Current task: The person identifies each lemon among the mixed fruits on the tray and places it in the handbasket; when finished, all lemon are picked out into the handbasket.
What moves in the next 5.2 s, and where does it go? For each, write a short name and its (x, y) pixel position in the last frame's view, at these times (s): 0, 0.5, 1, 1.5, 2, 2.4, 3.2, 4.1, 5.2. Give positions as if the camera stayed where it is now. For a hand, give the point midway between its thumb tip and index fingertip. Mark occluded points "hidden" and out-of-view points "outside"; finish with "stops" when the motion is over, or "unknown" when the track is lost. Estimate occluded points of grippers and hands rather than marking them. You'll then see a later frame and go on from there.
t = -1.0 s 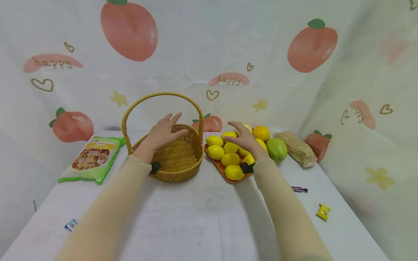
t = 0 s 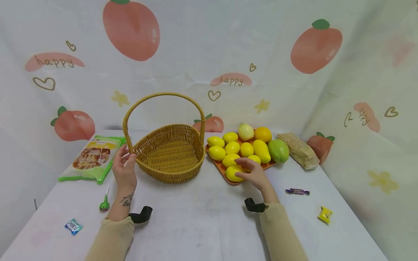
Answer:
yellow lemon: (235, 174) (234, 173) (234, 173) (231, 169) (196, 153) (175, 131) (182, 169) stops
left hand: (126, 150) (132, 154) stops
right hand: (234, 168) (229, 172) (228, 174) (227, 166) (192, 151) (168, 129) (175, 135) (252, 153) (244, 161)

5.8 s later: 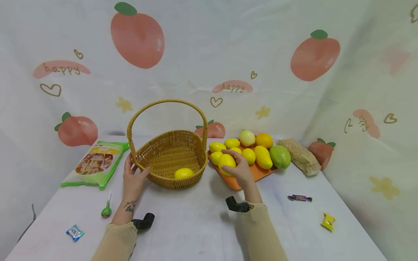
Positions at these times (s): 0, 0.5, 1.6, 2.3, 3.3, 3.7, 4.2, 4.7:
yellow lemon: (227, 164) (183, 145) (180, 155) stops
yellow lemon: (234, 167) (234, 167) (234, 167) (234, 167) (227, 166) (201, 154) (171, 140) (166, 158)
right hand: (220, 159) (175, 143) (196, 147) (233, 159) (222, 164) (195, 152) (163, 139) (160, 143)

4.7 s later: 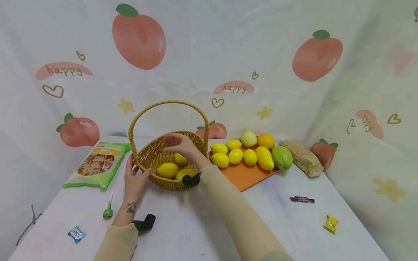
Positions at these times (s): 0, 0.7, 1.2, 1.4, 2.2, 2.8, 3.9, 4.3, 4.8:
yellow lemon: (250, 157) (250, 157) (250, 157) (250, 157) (248, 156) (248, 148) (195, 157) (173, 159) (171, 171)
right hand: (162, 144) (222, 140) (246, 141) (247, 146) (247, 153) (247, 144) (188, 155) (166, 159) (184, 153)

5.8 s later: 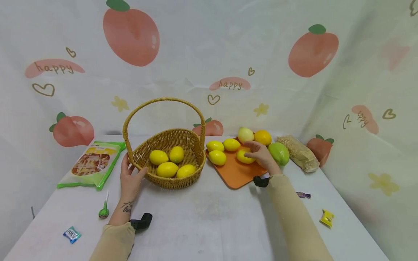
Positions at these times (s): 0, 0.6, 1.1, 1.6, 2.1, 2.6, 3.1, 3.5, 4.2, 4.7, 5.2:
yellow lemon: (246, 156) (242, 156) (242, 156) (229, 158) (192, 155) (169, 141) (181, 160) stops
right hand: (243, 149) (238, 153) (237, 153) (224, 156) (186, 153) (162, 138) (161, 135) (171, 142) (220, 150) (216, 153) (214, 158)

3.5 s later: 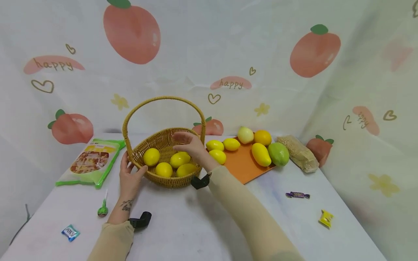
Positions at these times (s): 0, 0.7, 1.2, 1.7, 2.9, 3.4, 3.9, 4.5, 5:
yellow lemon: (217, 157) (217, 157) (217, 157) (219, 159) (173, 139) (164, 139) (167, 147) stops
right hand: (171, 141) (220, 149) (215, 152) (214, 158) (166, 136) (155, 137) (166, 140) (219, 140) (230, 138)

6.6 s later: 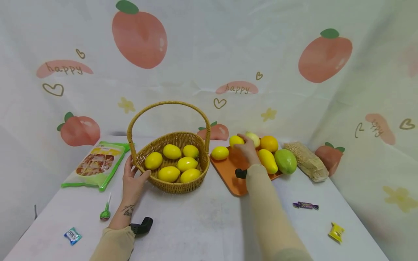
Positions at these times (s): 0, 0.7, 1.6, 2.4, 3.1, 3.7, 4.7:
yellow lemon: (236, 142) (227, 143) (167, 148) (170, 158) stops
yellow lemon: (219, 153) (219, 153) (219, 153) (219, 153) (219, 153) (218, 155) (231, 153)
right hand: (234, 140) (223, 141) (161, 146) (178, 147) (226, 148) (216, 153) (228, 150)

